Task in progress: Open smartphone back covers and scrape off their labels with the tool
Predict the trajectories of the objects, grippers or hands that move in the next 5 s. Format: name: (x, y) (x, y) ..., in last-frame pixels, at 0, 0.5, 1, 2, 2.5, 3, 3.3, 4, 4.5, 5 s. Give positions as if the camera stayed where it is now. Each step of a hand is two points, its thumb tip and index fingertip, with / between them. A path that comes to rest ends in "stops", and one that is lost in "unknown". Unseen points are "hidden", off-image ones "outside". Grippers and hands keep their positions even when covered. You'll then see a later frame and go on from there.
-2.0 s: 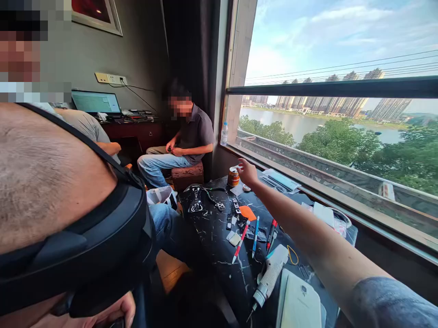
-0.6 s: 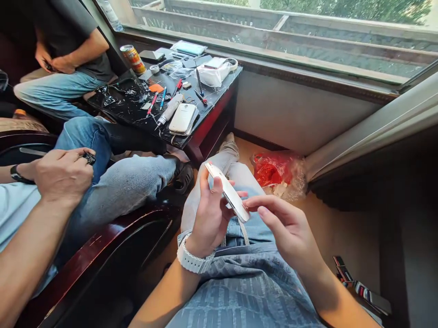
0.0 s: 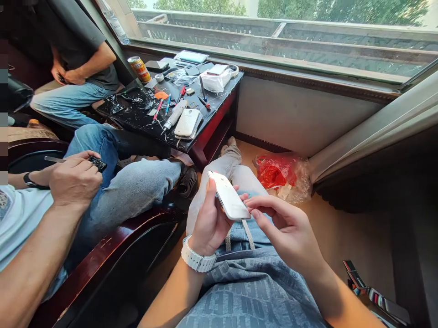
white Huawei smartphone: (228, 197) (238, 202) (237, 199) (220, 201) (215, 192) (229, 198) (230, 199) (226, 219) (228, 226) (227, 228)
white Huawei back cover: (229, 196) hidden hidden (221, 200) (215, 192) (218, 199) (221, 205) (227, 220) (229, 226) (228, 228)
left hand: (213, 181)/(224, 176) (246, 224)/(238, 180) (242, 216)/(244, 182) (214, 192)/(215, 191) (201, 179)/(220, 172) (214, 202)/(235, 187) (218, 199)/(246, 183) unknown
right hand: (254, 212)/(247, 207) (252, 204)/(249, 187) (246, 197)/(246, 184) (233, 222)/(228, 207) (243, 201)/(241, 197) (240, 199)/(239, 188) (241, 200)/(240, 194) (236, 204)/(239, 187) (238, 206)/(243, 192) (236, 211)/(244, 200)

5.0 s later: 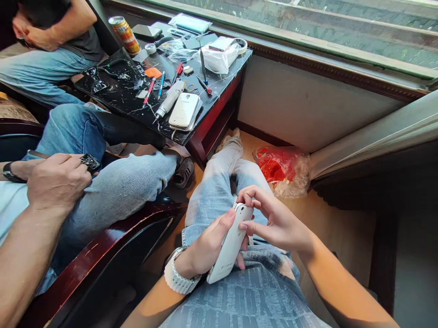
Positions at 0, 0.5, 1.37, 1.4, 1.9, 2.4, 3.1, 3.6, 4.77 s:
white Huawei smartphone: (229, 243) (229, 253) (227, 253) (227, 253) (225, 256) (224, 254) (224, 254) (224, 250) (221, 247)
white Huawei back cover: (230, 244) (230, 254) (228, 254) (228, 254) (226, 257) (226, 255) (226, 255) (226, 251) (223, 247)
left hand: (234, 207)/(249, 235) (234, 219)/(247, 244) (230, 218)/(243, 240) (230, 219)/(243, 240) (232, 220)/(237, 246) (233, 222)/(237, 249) (234, 221)/(237, 246) (233, 219)/(237, 242) (220, 215)/(238, 241)
right hand: (239, 224)/(248, 211) (241, 236)/(246, 222) (230, 242)/(240, 221) (230, 242)/(240, 221) (229, 245)/(236, 226) (231, 246)/(236, 225) (228, 247)/(241, 225) (227, 243)/(244, 224) (225, 235)/(239, 214)

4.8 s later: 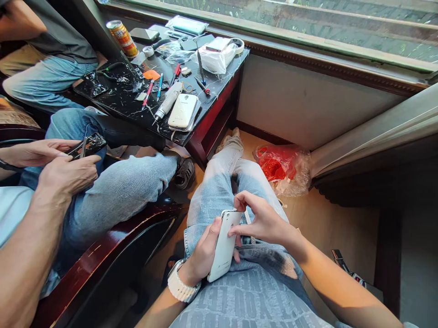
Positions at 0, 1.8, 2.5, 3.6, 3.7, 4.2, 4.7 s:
white Huawei smartphone: (223, 245) hidden (203, 224) (206, 222) (206, 222) (205, 219) (207, 216)
white Huawei back cover: (224, 245) hidden (258, 245) (267, 244) (265, 243) (260, 266) (260, 262)

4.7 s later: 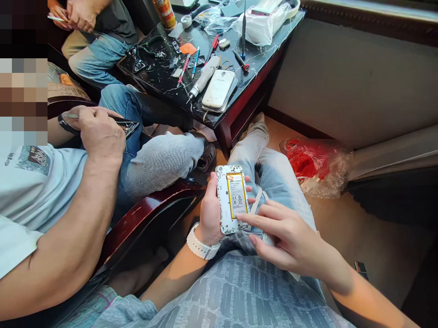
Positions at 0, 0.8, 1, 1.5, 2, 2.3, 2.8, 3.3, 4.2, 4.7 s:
white Huawei smartphone: (233, 199) (230, 204) (228, 204) (228, 204) (228, 203) (232, 204) (242, 213) (248, 216) (231, 192) (236, 181)
white Huawei back cover: (293, 253) (296, 247) (295, 247) (274, 247) (254, 217) (247, 213) (247, 212) (249, 216) (231, 192) (236, 181)
left hand: (214, 173)/(243, 171) (214, 175)/(242, 180) (210, 175)/(240, 180) (209, 177)/(238, 175) (209, 178)/(241, 175) (217, 179)/(244, 177) (236, 183)/(264, 191) (247, 195)/(262, 197) (229, 176)/(235, 169) (243, 180)/(244, 194)
right hand: (251, 235)/(237, 219) (278, 201)/(278, 205) (278, 200)/(279, 204) (282, 185)/(268, 203) (265, 194)/(261, 197) (257, 191)/(250, 189) (251, 187)/(245, 179) (247, 190)/(243, 182) (247, 203)/(246, 221) (251, 190)/(248, 205)

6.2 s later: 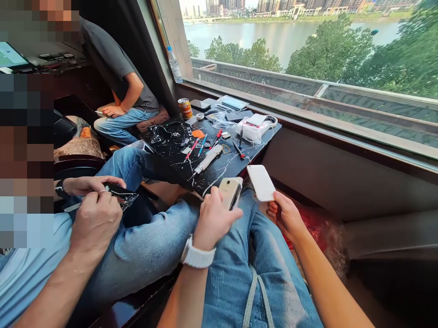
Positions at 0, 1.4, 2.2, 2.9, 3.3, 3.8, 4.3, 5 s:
white Huawei smartphone: (261, 182) (226, 182) stops
white Huawei back cover: (261, 182) (226, 182) stops
cream Samsung smartphone: (228, 192) hidden (245, 306) (233, 302) (240, 315) (241, 327) outside outside
cream Samsung back cover: (228, 192) hidden (245, 306) (233, 302) (240, 315) (242, 327) outside outside
dark blue smartphone: (235, 197) outside (270, 312) (261, 305) (261, 301) (263, 301) (255, 316) (255, 316)
large white smartphone: (239, 186) (261, 327) outside stops
right hand: (271, 191)/(269, 199) (245, 312)/(238, 292) (257, 316)/(250, 294) (250, 319)/(247, 286) (254, 310)/(251, 284) (259, 301)/(256, 280) outside outside

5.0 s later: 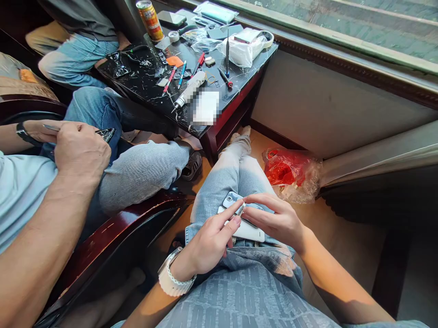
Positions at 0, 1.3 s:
cream Samsung back cover: (239, 216) (232, 229)

